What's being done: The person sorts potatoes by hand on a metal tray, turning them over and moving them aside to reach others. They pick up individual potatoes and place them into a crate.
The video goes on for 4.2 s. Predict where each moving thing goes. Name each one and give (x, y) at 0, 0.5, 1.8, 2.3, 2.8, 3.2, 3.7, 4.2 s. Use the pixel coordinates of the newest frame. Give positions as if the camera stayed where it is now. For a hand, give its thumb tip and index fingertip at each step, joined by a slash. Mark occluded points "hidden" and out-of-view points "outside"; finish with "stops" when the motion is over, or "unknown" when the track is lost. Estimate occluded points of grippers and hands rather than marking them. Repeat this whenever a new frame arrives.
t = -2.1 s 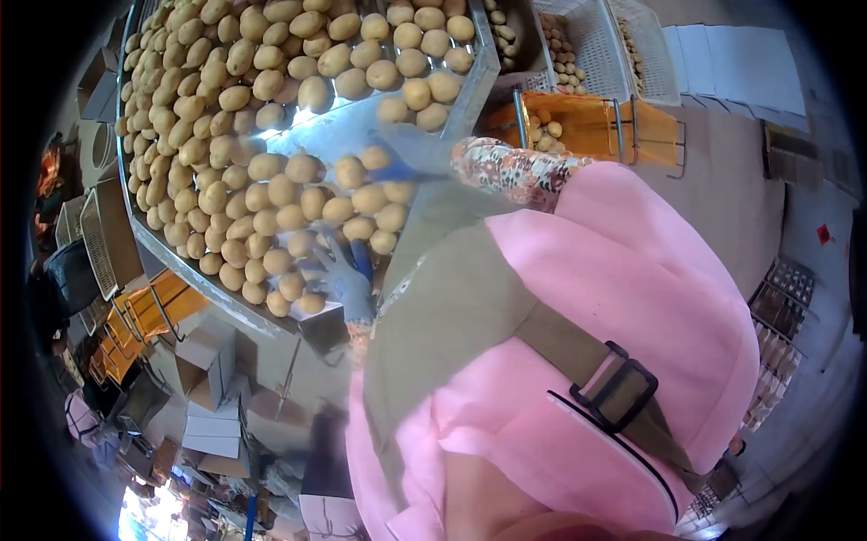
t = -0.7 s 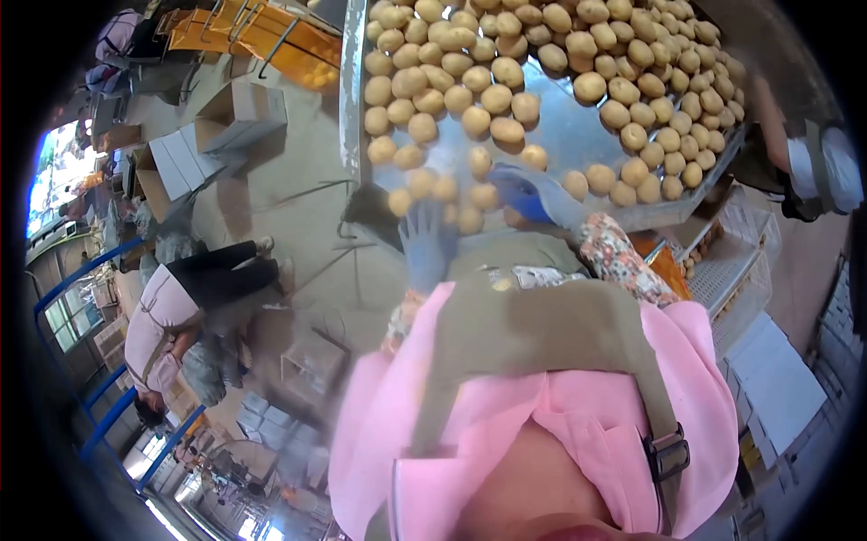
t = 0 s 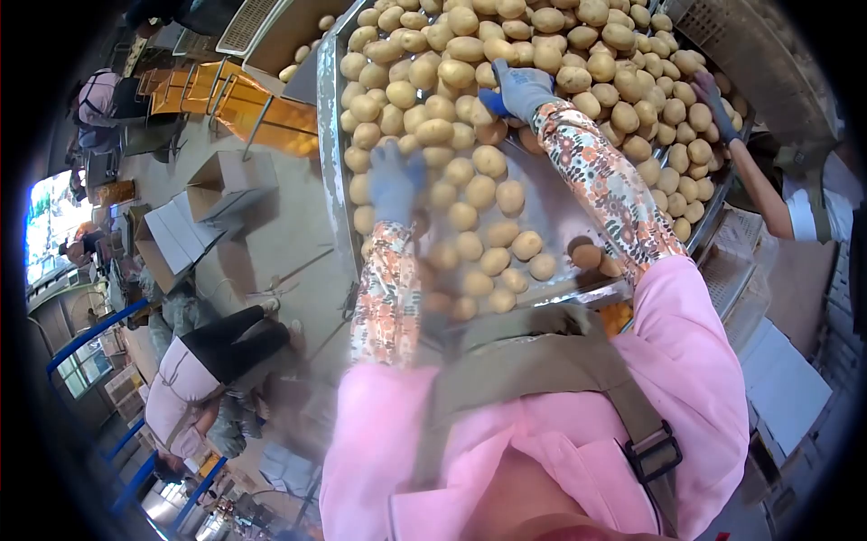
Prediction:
handful of yellow potatoes: hidden hidden hidden hidden hidden (474, 184) (559, 298) (580, 277)
left hand: (416, 154)/(392, 142) (426, 213)/(430, 198) (392, 43)/(386, 49) (383, 40)/(380, 49) (422, 88)/(420, 89) (456, 201)/(450, 177) (536, 310)/(527, 284) (403, 271)/(386, 258)
right hand: (484, 98)/(502, 73) (491, 171)/(495, 150) outside (385, 36)/(381, 19) (407, 74)/(398, 61) (478, 163)/(475, 142) (526, 307)/(529, 280) (542, 292)/(542, 271)

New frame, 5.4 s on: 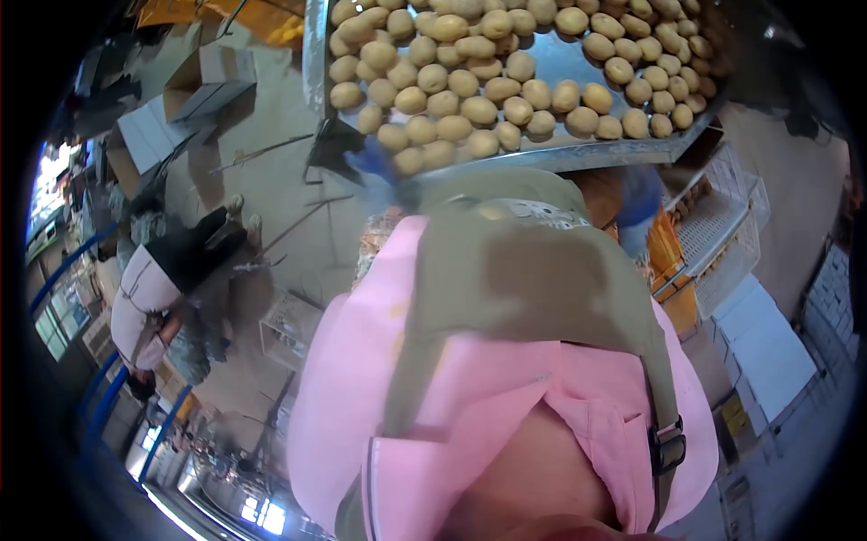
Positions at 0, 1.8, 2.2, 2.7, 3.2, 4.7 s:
left hand: (370, 134)/(353, 139) (451, 86)/(429, 54) (435, 149)/(415, 121) (367, 25)/(340, 13) (385, 65)/(372, 56) (410, 120)/(411, 105)
right hand: (639, 187)/(638, 172) (647, 181)/(650, 181) (454, 100)/(441, 79) (485, 59)/(476, 39) (516, 75)/(514, 39) (503, 87)/(507, 62)

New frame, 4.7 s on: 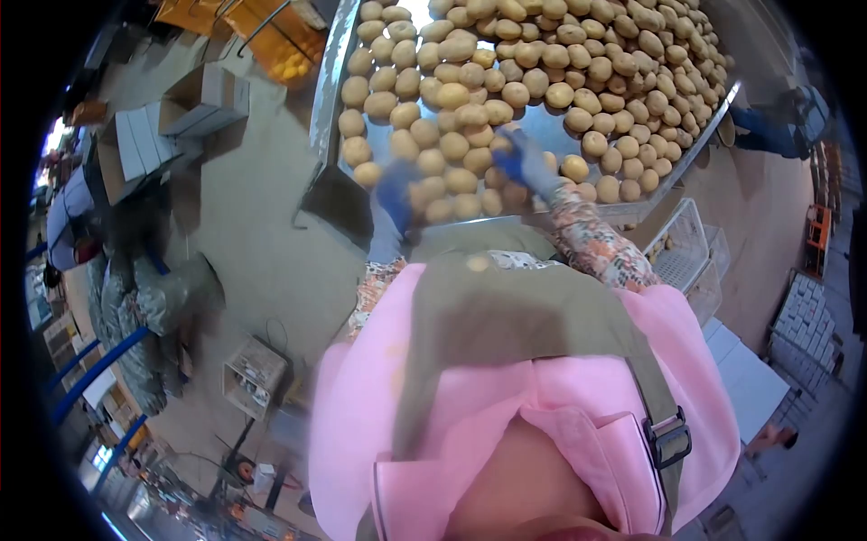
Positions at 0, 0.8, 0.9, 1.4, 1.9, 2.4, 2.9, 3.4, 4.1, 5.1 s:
handful of yellow potatoes: hidden hidden hidden hidden hidden hidden (607, 109) (625, 113) (621, 164) hidden
left hand: (412, 177)/(413, 162) (421, 155)/(397, 134) (421, 151)/(396, 131) (424, 147)/(396, 130) (424, 148)/(396, 127) (427, 144)/(398, 127) (422, 145)/(394, 130) (420, 148)/(391, 131) (421, 162)/(396, 137) (438, 200)/(424, 178)
right hand: (497, 153)/(503, 131) (569, 98)/(566, 85) (573, 49)/(575, 35) (541, 73)/(552, 70) (563, 3)/outside (520, 4)/outside (602, 96)/(595, 88) (621, 102)/(618, 90) (630, 161)/(621, 139) (624, 238)/(620, 224)

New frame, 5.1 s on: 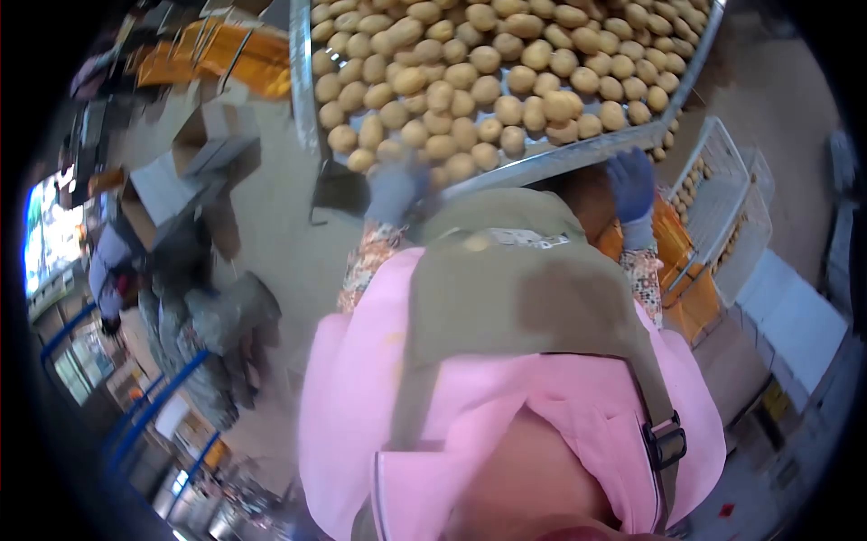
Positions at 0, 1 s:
left hand: (429, 166)/(413, 148) (412, 286)/(438, 211)
right hand: (639, 166)/(632, 151) (510, 146)/(510, 120)

